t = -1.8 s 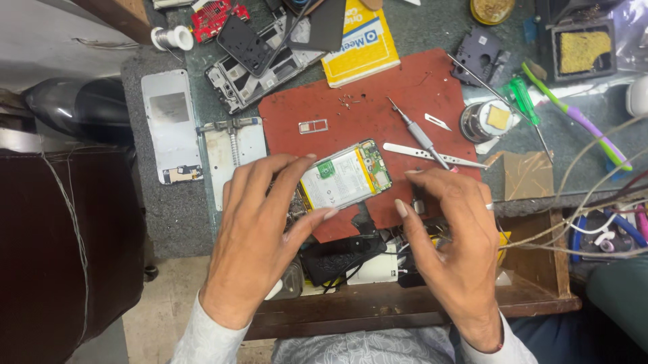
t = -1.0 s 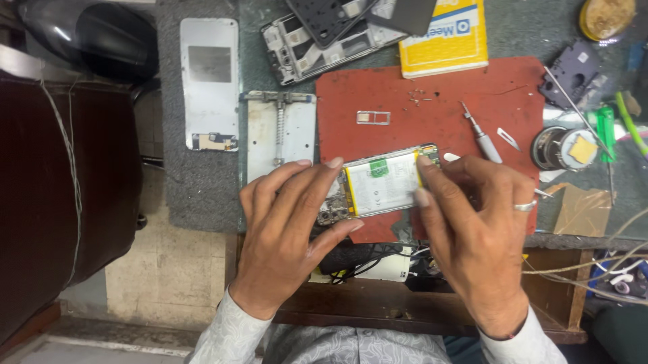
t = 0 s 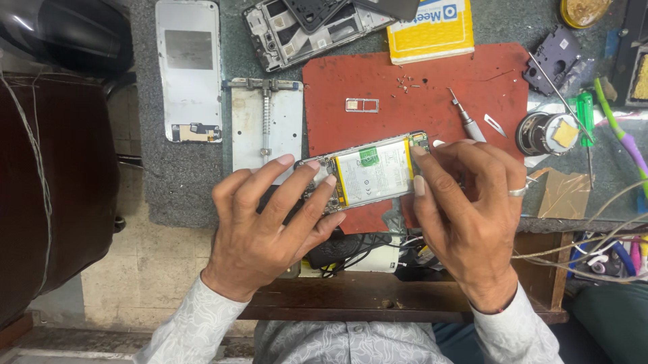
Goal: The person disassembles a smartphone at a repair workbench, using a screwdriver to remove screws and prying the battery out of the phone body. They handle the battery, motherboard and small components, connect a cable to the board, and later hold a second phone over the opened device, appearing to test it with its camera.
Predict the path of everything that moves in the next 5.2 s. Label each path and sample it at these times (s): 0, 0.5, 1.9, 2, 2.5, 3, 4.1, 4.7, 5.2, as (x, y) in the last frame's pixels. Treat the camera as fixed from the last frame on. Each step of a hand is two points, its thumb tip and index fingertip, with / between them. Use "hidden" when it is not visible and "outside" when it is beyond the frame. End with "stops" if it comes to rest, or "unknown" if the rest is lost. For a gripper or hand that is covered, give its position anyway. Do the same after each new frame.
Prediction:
small green circuit board: (420, 147) (419, 145) (418, 156) (418, 157) (413, 162) (417, 167) (412, 158) (420, 158) (421, 159)
left hand: (339, 218)/(328, 183) (339, 219)/(327, 183) (338, 229)/(329, 202) (337, 231)/(327, 202) (332, 226)/(326, 207) (329, 227)/(325, 212) (333, 224)/(326, 202) (304, 211)/(290, 186) (318, 188)/(313, 170)
right hand: (421, 179)/(417, 153) (417, 176)/(414, 148) (420, 203)/(422, 180) (427, 206)/(425, 185) (425, 203)/(422, 179) (426, 207)/(422, 182) (425, 199)/(422, 179) (443, 191)/(446, 176) (440, 188)/(446, 181)

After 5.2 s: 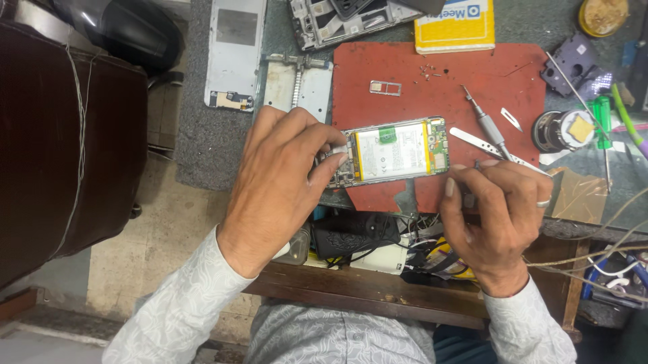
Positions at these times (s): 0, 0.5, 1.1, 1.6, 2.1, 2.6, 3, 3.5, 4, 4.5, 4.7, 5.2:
white phone battery with yellow edges: (392, 152) (392, 152) (392, 152) (392, 152) (392, 152) (396, 149) (391, 145) (327, 84) (339, 62) (344, 67) stops
left hand: (339, 160)/(336, 141) (342, 161)/(340, 140) (342, 159)/(342, 136) (341, 155)/(338, 139) (368, 150)/(371, 118) (370, 144)/(375, 138) (377, 125)/(370, 118) (289, 42)/(283, 36) (325, 14)/(335, 5) (366, 168)/(369, 135) (374, 225)/(380, 161) (372, 210)/(374, 164)
right hand: (455, 179)/(461, 170) (449, 181)/(457, 172) (451, 183)/(457, 169) (448, 184)/(457, 171) (450, 186)/(458, 170) (453, 185)/(462, 170) (455, 184)/(465, 169) (452, 186)/(460, 172) (450, 187)/(456, 172) (409, 204)/(411, 166) (397, 205)/(397, 157) (408, 185)/(408, 140)

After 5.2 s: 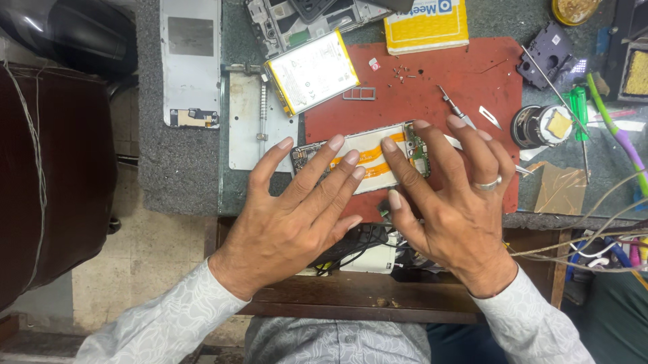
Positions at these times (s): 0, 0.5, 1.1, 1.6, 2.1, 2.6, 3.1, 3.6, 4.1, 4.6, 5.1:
small green circuit board: (416, 149) (416, 150) (418, 151) (417, 155) (415, 163) (416, 173) (415, 164) (413, 154) (414, 153) (415, 159) (418, 162)
left hand: (355, 220)/(353, 172) (356, 218)/(348, 170) (392, 201)/(385, 148) (390, 145)/(405, 127) (394, 142)/(407, 130) (396, 148)/(403, 140) (402, 152)/(402, 147) (411, 129)/(405, 126) (417, 126)/(414, 118) (407, 159)/(430, 134) (409, 151)/(440, 129)
right hand: (391, 191)/(387, 145) (398, 184)/(388, 146) (460, 176)/(471, 137) (431, 192)/(431, 152) (427, 199)/(426, 153) (449, 202)/(428, 154) (432, 213)/(423, 160) (462, 203)/(429, 157) (464, 201)/(427, 158) (456, 205)/(427, 156) (427, 214)/(430, 169)

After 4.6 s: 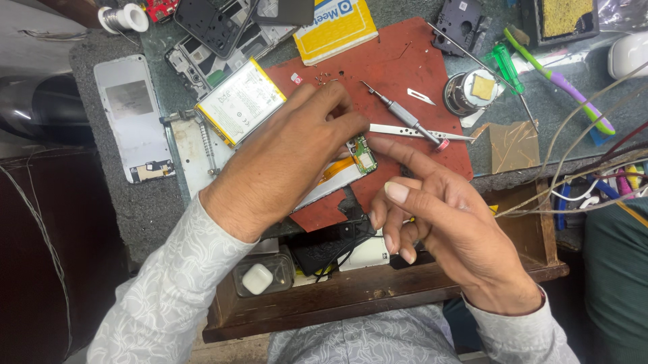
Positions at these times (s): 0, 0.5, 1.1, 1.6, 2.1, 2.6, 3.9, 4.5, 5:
small green circuit board: (361, 152) (362, 154) (346, 161) (334, 167) (334, 167) (336, 166) (338, 162) stops
left hand: (348, 156)/(360, 127) (344, 149)/(363, 121) (330, 176)/(334, 139) (340, 198)/(317, 149) (342, 199)/(321, 149) (343, 198)/(322, 150) (344, 196)/(323, 152) (347, 195)/(325, 149) (337, 189)/(320, 152)
right hand: (396, 188)/(371, 146) (381, 201)/(379, 157) (371, 199)/(366, 178) (368, 211)/(361, 184) (368, 212)/(361, 183) (369, 210)/(362, 184) (373, 207)/(372, 188) (376, 206)/(374, 187) (371, 209)/(365, 186)

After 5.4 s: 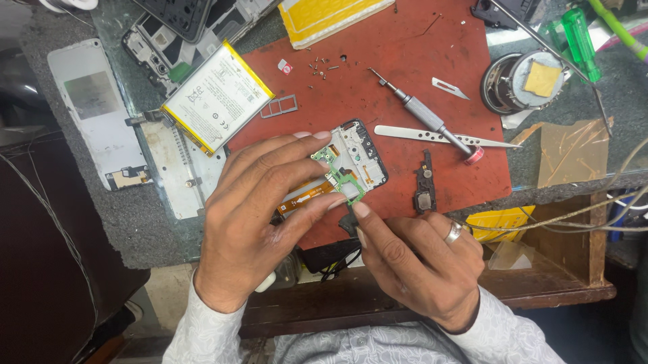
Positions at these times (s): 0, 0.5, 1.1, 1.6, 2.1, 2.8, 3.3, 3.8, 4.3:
small green circuit board: (339, 174) (338, 174) (338, 174) (338, 173) (344, 177) (357, 159) (362, 156) stops
left hand: (337, 202)/(317, 167) (335, 203)/(317, 171) (335, 203)/(318, 168) (335, 202)/(318, 169) (335, 199)/(324, 149) (325, 177)/(328, 137) (327, 183)/(337, 141) (323, 186)/(339, 144) (320, 186)/(340, 145)
right hand: (372, 224)/(361, 204) (373, 225)/(360, 206) (373, 223)/(360, 205) (373, 223)/(360, 204) (375, 216)/(382, 193) (382, 190)/(380, 172) (387, 186)/(382, 165) stops

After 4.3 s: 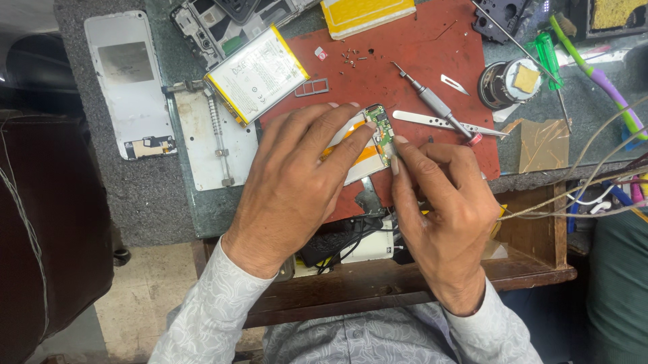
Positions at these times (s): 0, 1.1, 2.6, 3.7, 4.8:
left hand: (341, 164)/(365, 124) (350, 177)/(373, 136) (352, 182)/(370, 141) (359, 192)/(373, 162) (354, 195)/(375, 160)
right hand: (399, 164)/(400, 140) (411, 190)/(392, 161) (427, 159)/(389, 134) (428, 167)/(407, 137) (425, 198)/(459, 167)

